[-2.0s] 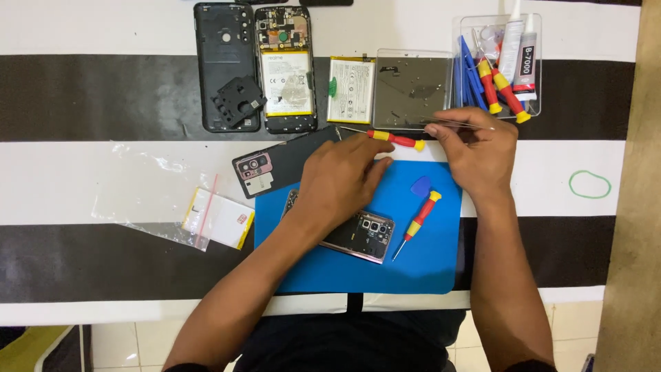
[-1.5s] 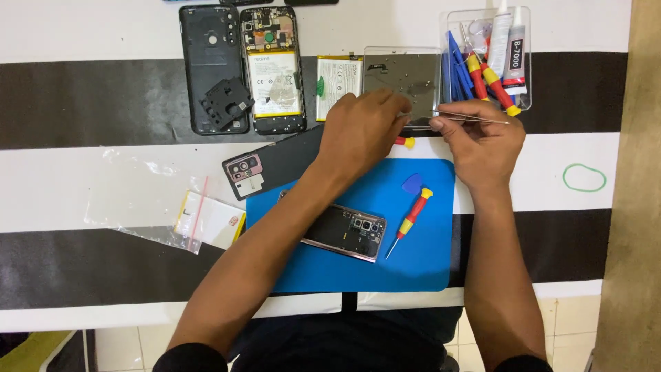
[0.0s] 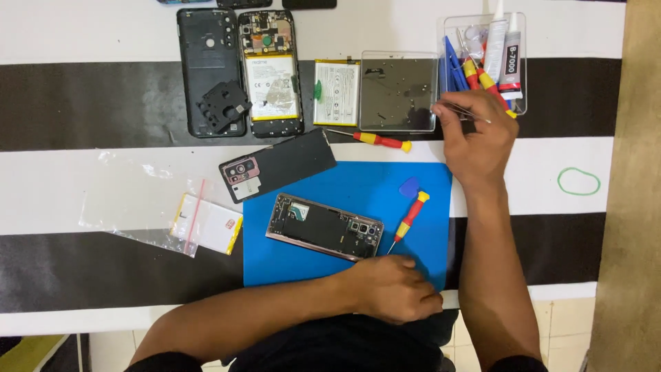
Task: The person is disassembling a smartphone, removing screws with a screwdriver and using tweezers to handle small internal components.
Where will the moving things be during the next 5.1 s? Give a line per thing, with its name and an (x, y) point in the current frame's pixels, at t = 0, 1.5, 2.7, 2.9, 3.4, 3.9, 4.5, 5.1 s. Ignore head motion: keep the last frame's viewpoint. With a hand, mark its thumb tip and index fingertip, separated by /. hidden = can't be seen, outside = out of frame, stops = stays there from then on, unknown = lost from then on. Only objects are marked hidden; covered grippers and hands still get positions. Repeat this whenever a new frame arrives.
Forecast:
metal tweezers: (463, 112) (452, 108) (466, 108) (470, 106) (479, 112) (482, 108) (468, 134) (476, 140)
left hand: (430, 296)/(430, 295) (431, 303)/(429, 295) (436, 301)/(430, 293) (435, 244)/(440, 234) (424, 110)/(422, 105) (403, 107)/(404, 85) (396, 144)/(398, 141) (390, 169)/(391, 163)
right hand: (439, 102)/(445, 96) (429, 104)/(432, 104) (441, 101)/(443, 104) (446, 99)/(447, 102) (455, 103)/(452, 105) (461, 98)/(455, 101) (437, 132)/(437, 131) (453, 141)/(453, 135)

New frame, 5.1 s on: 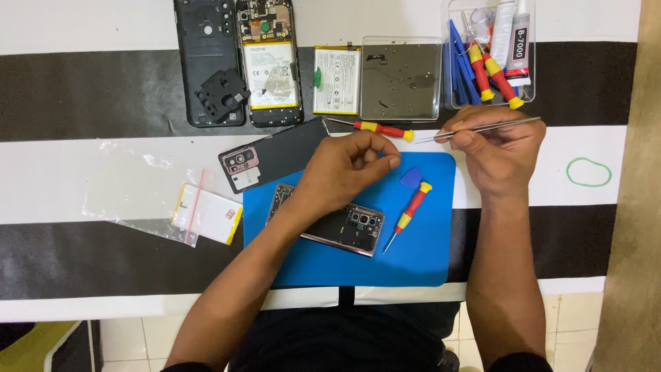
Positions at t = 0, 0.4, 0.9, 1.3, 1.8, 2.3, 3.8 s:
metal tweezers: (481, 129) (492, 116) (496, 111) (497, 112) (447, 133) (429, 146) (435, 147)
left hand: (392, 160)/(393, 154) (387, 157)/(387, 154) (382, 158)/(387, 156) (374, 160)/(382, 150) (335, 168)/(344, 158) (346, 170)/(353, 161) (368, 175)/(391, 165)
right hand: (457, 130)/(457, 124) (473, 117)/(476, 107) (477, 113)/(478, 105) (477, 112)/(479, 104) (422, 141)/(423, 135) (406, 150)/(404, 149) (411, 157)/(409, 153)

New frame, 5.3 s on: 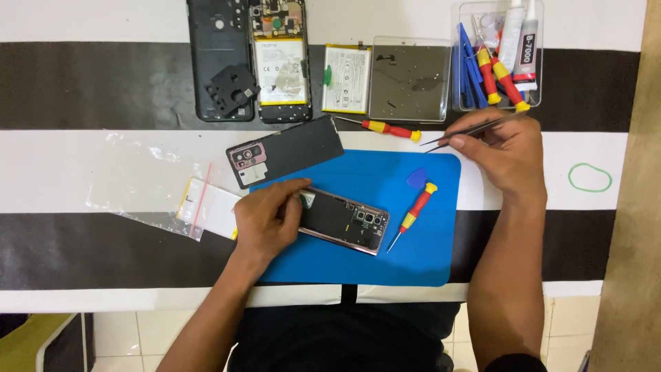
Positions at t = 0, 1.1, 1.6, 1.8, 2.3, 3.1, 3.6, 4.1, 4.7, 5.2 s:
metal tweezers: (467, 131) (617, 93) (604, 89) (607, 91) (474, 101) (501, 84) (504, 84) (478, 62) (458, 66) (457, 69)
left hand: (293, 192)/(307, 182) (499, 248)/(520, 188) (513, 248)/(522, 204) (517, 273)/(520, 226) (324, 177)/(332, 167) (319, 176)/(324, 164) stops
right hand: (450, 139)/(450, 131) (609, 77)/(594, 96) (595, 74)/(587, 83) (598, 76)/(591, 86) (447, 91)/(455, 82) (471, 78)/(483, 69) (478, 76)/(494, 71) (458, 61)/(466, 50) (443, 59)/(451, 53) (444, 64)/(451, 59)

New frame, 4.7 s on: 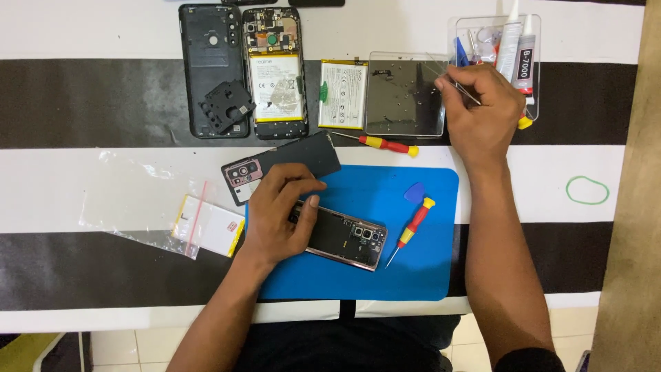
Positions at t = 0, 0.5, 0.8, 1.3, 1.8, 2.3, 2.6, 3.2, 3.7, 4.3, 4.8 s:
metal tweezers: (455, 85) (454, 88) (451, 92) (470, 128) (438, 177) (435, 178) (435, 178) (440, 174) (436, 175) (464, 159) (468, 156)
left hand: (316, 195)/(321, 186) (316, 196)/(320, 185) (314, 196)/(320, 186) (330, 194)/(332, 180) (376, 187)/(379, 173) (377, 186)/(380, 181) (381, 187)/(381, 185) (374, 185)/(375, 186) (381, 186)/(382, 179) (388, 180)/(390, 177) (376, 183)/(382, 177)
right hand: (440, 78)/(448, 71) (441, 82)/(448, 78) (437, 89)/(443, 85) (444, 131)/(456, 121) (430, 177)/(434, 174) (427, 177)/(432, 176) (426, 179)/(430, 176) (431, 174)/(436, 174) (425, 172)/(429, 173) (448, 151)/(450, 153) (453, 147)/(454, 150)

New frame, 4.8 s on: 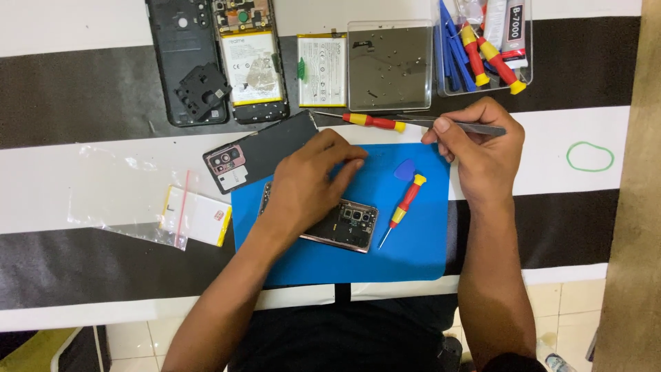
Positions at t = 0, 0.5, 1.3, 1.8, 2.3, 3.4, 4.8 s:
metal tweezers: (454, 126) (422, 150) (448, 135) (477, 114) (465, 116) (475, 111) (479, 109)
left hand: (359, 161)/(365, 155) (333, 153)/(336, 152) (297, 175)/(304, 168) (292, 177)/(297, 169) (290, 176)/(298, 166) (290, 174)/(297, 165) outside
right hand: (438, 118)/(439, 121) (406, 148)/(416, 145) (432, 136)/(441, 128) (463, 106)/(476, 100) (459, 101)/(465, 103) (469, 93)/(474, 96) (471, 93)/(481, 95)

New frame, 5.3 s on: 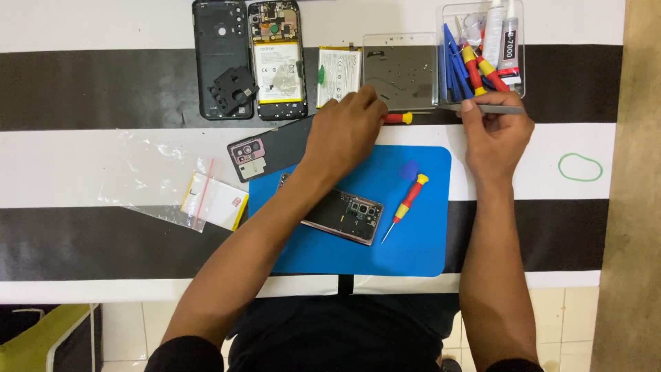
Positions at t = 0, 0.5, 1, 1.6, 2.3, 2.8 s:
metal tweezers: (481, 109) (484, 106) (483, 111) (483, 121) (465, 135) (465, 135)
clear zip bag with red seal: (157, 180) (157, 180) (157, 180) (156, 181) (161, 178) (271, 131)
left hand: (378, 114)/(380, 110) (378, 129)/(382, 122) (195, 167)/(198, 152) (199, 239)/(195, 160) (200, 212)/(191, 153) (308, 170)/(314, 98)
right hand: (467, 94)/(473, 100) (468, 99)/(476, 102) (475, 102)/(484, 105) (476, 115)/(480, 116) (483, 129)/(496, 146) (315, 158)/(313, 151)

